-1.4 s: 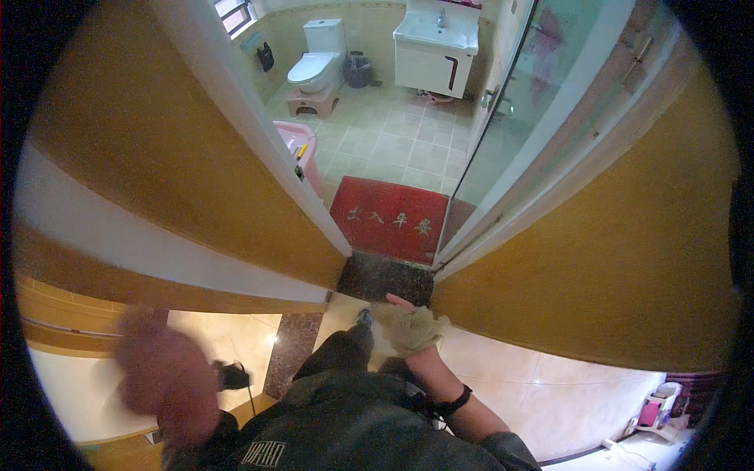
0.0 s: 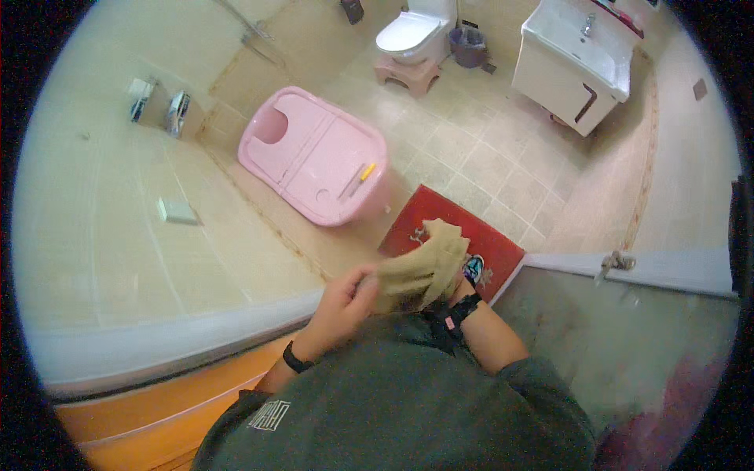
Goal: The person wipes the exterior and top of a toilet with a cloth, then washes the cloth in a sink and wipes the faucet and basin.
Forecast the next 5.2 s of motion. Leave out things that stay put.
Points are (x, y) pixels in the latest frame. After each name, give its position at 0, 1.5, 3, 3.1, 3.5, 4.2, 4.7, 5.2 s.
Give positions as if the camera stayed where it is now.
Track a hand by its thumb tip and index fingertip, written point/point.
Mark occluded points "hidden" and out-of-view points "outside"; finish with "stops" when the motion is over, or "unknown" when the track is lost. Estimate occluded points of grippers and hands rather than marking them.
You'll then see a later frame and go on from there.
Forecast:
beige cleaning cloth: (422, 271) (493, 8) (465, 5) (463, 4) (455, 15) (442, 6) (435, 18) (411, 48)
left hand: (374, 280)/(382, 270) outside (354, 102)/(355, 111) (351, 94)/(352, 102) (373, 51)/(375, 59) (373, 79)/(375, 89) (365, 90)/(367, 98) (372, 92)/(376, 100)
right hand: (443, 236)/(427, 233) (482, 1)/outside (452, 8)/(457, 6) (448, 7)/(453, 5) (444, 16)/(446, 15) (443, 3)/(443, 4) (435, 8)/(439, 11) (401, 50)/(404, 45)

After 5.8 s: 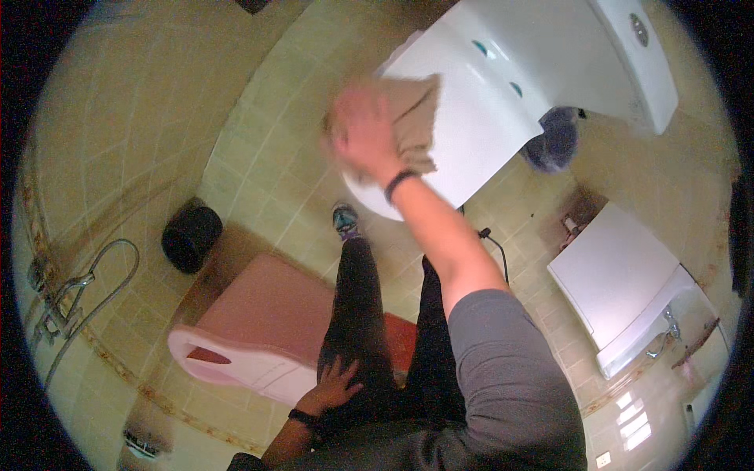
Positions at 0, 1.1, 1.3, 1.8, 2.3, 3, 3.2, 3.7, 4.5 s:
beige cleaning cloth: (389, 124) (419, 88) (435, 86) (466, 88) (473, 112) (419, 102) (408, 123) (442, 143) (452, 152)
left hand: (359, 387)/(355, 363) (367, 191)/(370, 195) (367, 184)/(370, 189) (360, 189)/(362, 194) (364, 187)/(368, 187) (345, 181)/(369, 177) (345, 179)/(375, 175) unknown
right hand: (341, 128)/(346, 95) (402, 70)/(415, 40) (410, 70)/(426, 42) (421, 72)/(439, 40) (463, 112)/(476, 90) (395, 85)/(417, 60) (369, 109)/(389, 81) (410, 142)/(428, 117) (434, 152)/(441, 130)

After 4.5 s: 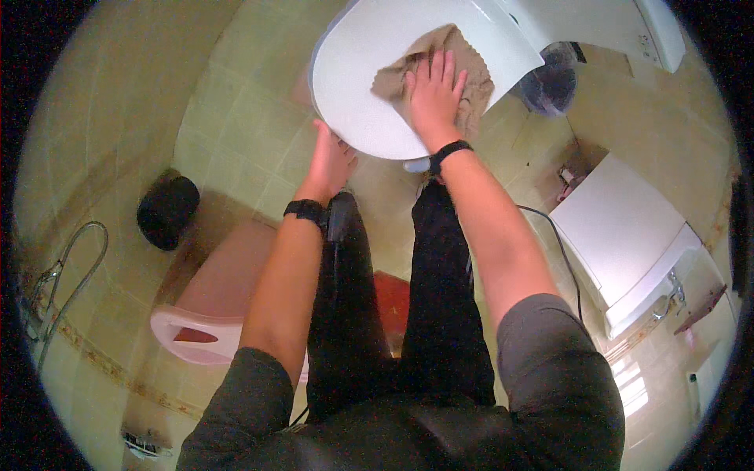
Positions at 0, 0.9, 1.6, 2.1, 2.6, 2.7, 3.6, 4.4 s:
beige cleaning cloth: (436, 82) (450, 106) (468, 126) (460, 30) (336, 54) (312, 107) (435, 69) (663, 114)
left hand: (316, 117)/(346, 125) (317, 117)/(344, 120) (300, 148)/(314, 155) (315, 239)/(322, 248) (334, 264)/(341, 269) (330, 268)/(336, 271) (318, 132)/(342, 128) (349, 143)/(335, 135)
right hand: (415, 83)/(421, 60) (450, 92)/(458, 71) (493, 81)/(480, 87) (448, 60)/(452, 38) (324, 67)/(325, 43) (326, 140)/(314, 126) (448, 95)/(435, 81) (677, 138)/(671, 114)

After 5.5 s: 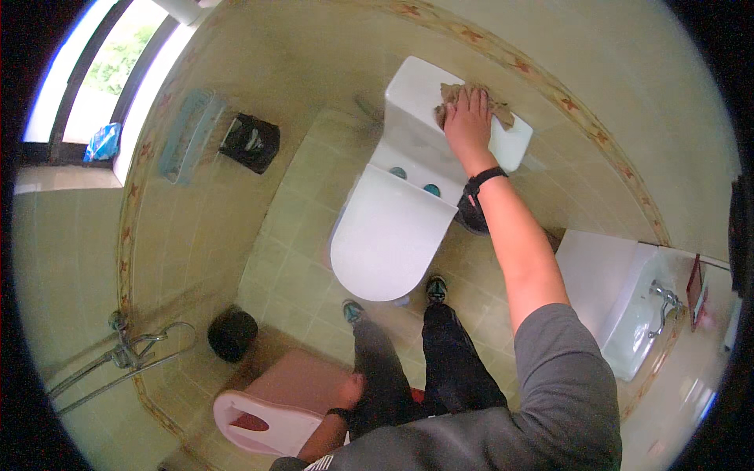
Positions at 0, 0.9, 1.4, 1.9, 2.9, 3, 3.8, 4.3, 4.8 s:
beige cleaning cloth: (474, 105) (512, 149) (558, 278) outside outside outside (627, 444) (644, 410) (637, 342)
left hand: (362, 373)/(361, 376) (344, 369)/(342, 370) (332, 366)/(334, 359) (303, 323)/(306, 319) (338, 376)/(338, 374) (340, 378)/(340, 375) (428, 402)/(425, 399) (535, 358)/(533, 355) (470, 424)/(467, 418)
right hand: (449, 102)/(468, 84) (512, 161)/(512, 154) (577, 278)/(558, 262) outside/(540, 454) outside outside (629, 443)/(638, 433) (649, 415)/(651, 402) (645, 338)/(640, 332)

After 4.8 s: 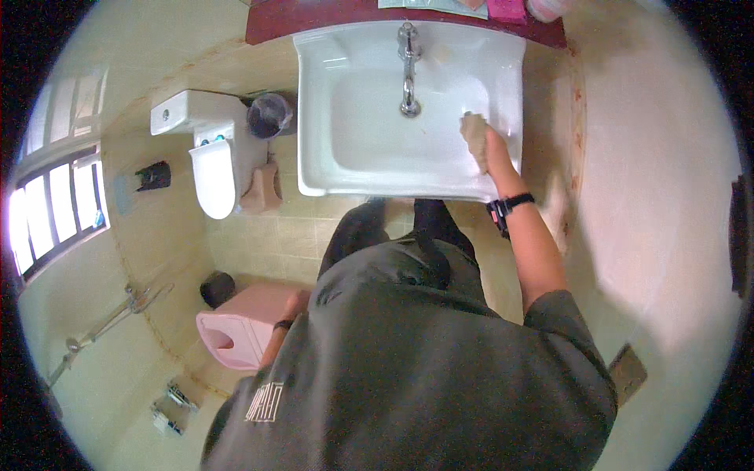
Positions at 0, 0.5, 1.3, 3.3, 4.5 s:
beige cleaning cloth: (475, 137) (418, 153) (452, 158) (426, 119) (410, 107)
left hand: (315, 293)/(315, 288) (329, 290)/(330, 287) (322, 237)/(328, 236) (334, 271)/(337, 271) (407, 104)/(412, 100)
right hand: (484, 124)/(474, 120) (427, 166)/(428, 167) (450, 159)/(456, 161) (432, 107)/(423, 103) (414, 108)/(404, 108)

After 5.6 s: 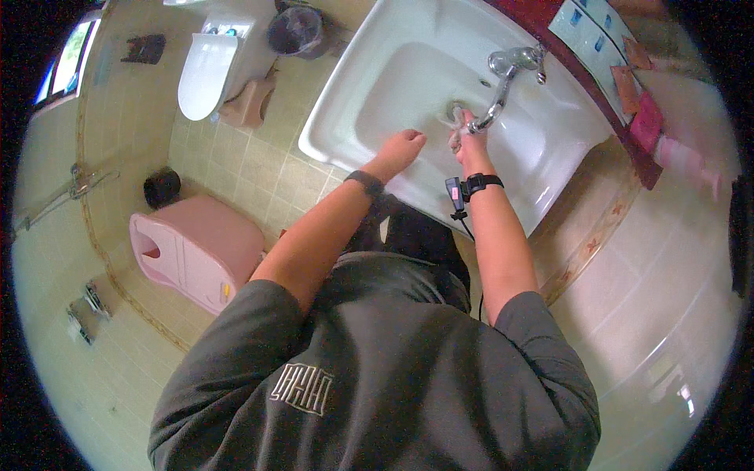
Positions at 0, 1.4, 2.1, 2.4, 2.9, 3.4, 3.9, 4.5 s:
beige cleaning cloth: (455, 121) (467, 140) (464, 134) (463, 132) (468, 135) (469, 133) (470, 135) (461, 143)
left hand: (425, 133)/(419, 133) (468, 131)/(466, 127) (468, 129)/(465, 105) (443, 118)/(433, 99) (451, 130)/(449, 133) (450, 110)/(451, 114) (469, 118)/(467, 108) (442, 111)/(448, 110)
right hand: (465, 104)/(459, 112) (484, 118)/(463, 114) (471, 107)/(456, 106) (474, 100)/(464, 107) (471, 106)/(464, 117) (485, 142)/(483, 129) (478, 124)/(457, 120) (472, 113)/(454, 115)

